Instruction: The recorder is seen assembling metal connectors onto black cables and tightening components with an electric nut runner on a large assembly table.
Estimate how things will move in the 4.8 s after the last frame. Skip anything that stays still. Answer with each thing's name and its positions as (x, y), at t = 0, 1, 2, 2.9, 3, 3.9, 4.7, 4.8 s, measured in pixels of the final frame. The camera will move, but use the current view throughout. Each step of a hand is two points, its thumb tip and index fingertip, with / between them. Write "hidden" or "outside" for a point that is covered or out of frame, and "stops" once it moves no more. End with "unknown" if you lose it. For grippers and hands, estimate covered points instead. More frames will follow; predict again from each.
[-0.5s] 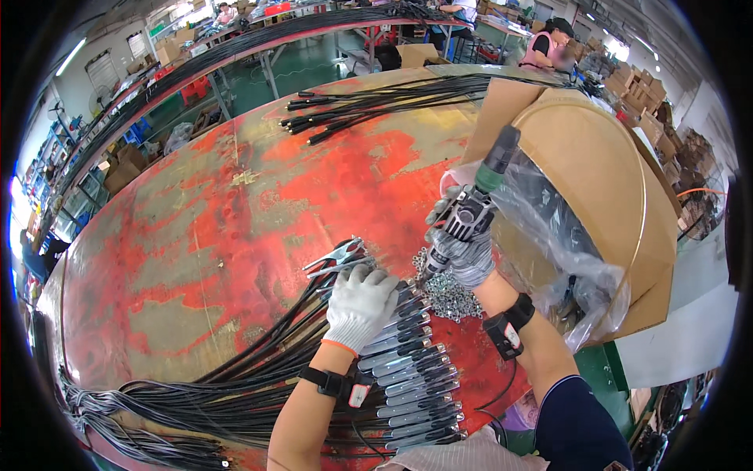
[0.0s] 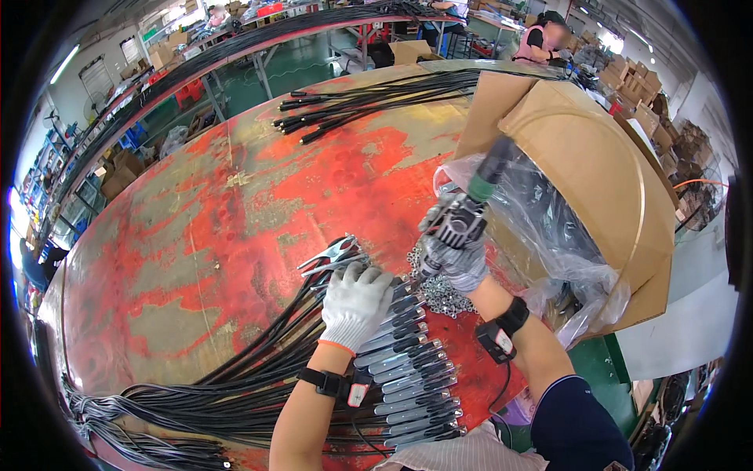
green and black nut runner: (466, 212) (475, 243) (482, 276) (519, 298) (513, 300) (541, 324) (500, 371) (498, 369)
right hand: (422, 246)/(439, 201) (451, 270)/(451, 237) (433, 317)/(449, 269) (492, 319)/(488, 288) (492, 315)/(479, 293) (492, 354)/(496, 324) (477, 386)/(471, 356) (478, 383)/(467, 356)

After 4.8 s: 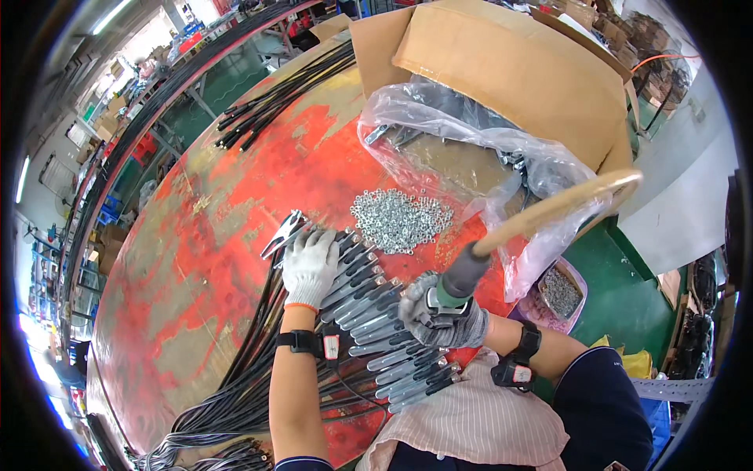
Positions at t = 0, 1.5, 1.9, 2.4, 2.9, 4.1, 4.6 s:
green and black nut runner: (454, 288) (426, 199) (421, 209) (444, 234) (472, 256) (464, 259) (469, 273)
bundle of black cables with metal clamps: (322, 330) (297, 322) (295, 319) (295, 324) (296, 329) stops
left hand: (334, 245)/(328, 231) (409, 352)/(389, 302) stops
right hand: (433, 306)/(418, 283) (394, 245)/(394, 204) (391, 256)/(389, 215) (418, 264)/(408, 231) (413, 309)/(423, 268) (445, 292)/(431, 254) (433, 319)/(428, 275)

